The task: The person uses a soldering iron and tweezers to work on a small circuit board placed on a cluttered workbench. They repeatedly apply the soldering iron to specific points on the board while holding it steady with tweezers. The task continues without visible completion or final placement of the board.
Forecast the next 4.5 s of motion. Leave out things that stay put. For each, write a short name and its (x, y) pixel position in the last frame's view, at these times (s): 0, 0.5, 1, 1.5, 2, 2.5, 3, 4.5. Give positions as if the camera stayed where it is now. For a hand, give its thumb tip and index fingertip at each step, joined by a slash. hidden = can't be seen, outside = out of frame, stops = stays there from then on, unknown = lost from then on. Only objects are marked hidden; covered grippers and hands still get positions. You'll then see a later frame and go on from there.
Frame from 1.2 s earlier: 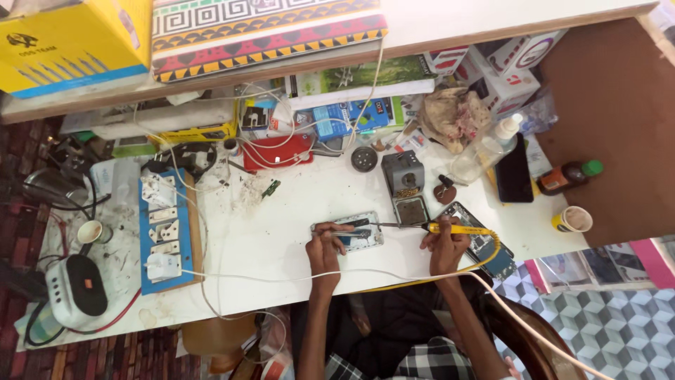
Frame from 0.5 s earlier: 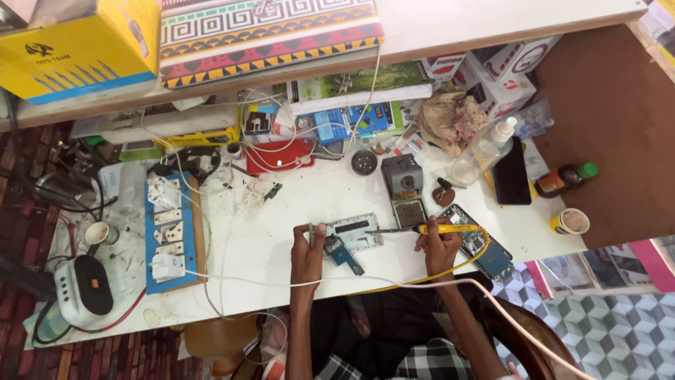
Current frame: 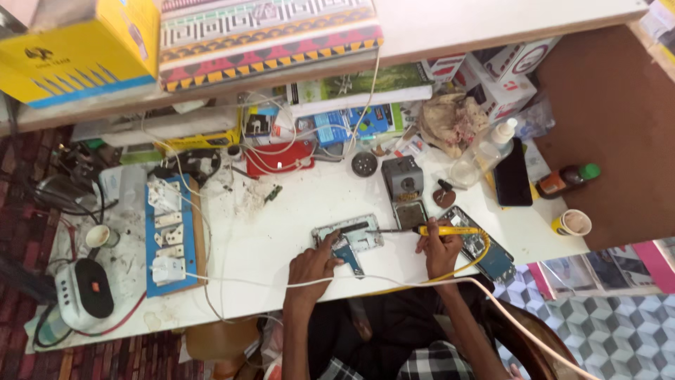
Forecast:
metal tweezers: (315, 241) (311, 245) (310, 241) (309, 236) (307, 232) (311, 224) (318, 228) (312, 231)
small blue circuit board: (346, 253) (337, 240) (342, 239) (342, 242) (343, 238) stops
left hand: (339, 263)/(335, 233) (322, 241)/(316, 249) (338, 243)/(314, 241) (342, 252)/(319, 233) (316, 226)/(325, 227) (298, 217)/(308, 212) (310, 220)/(318, 218) (296, 212)/(308, 205)

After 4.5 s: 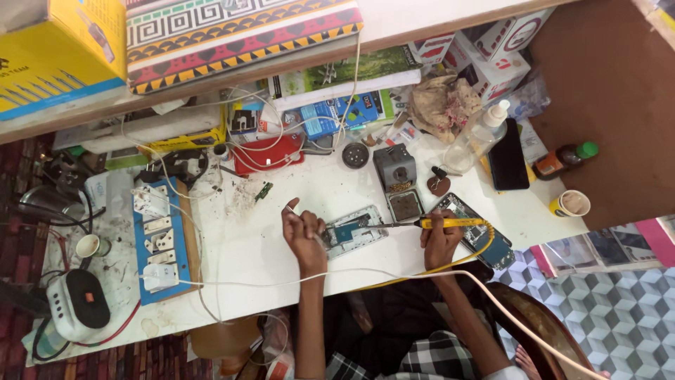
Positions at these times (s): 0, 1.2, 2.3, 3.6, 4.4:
metal tweezers: (308, 228) (339, 210) (338, 214) (342, 222) (342, 224)
left hand: (290, 210)/(303, 201) (335, 201)/(338, 202) (335, 208)/(340, 212) (338, 217)/(352, 221) (339, 214)/(349, 204)

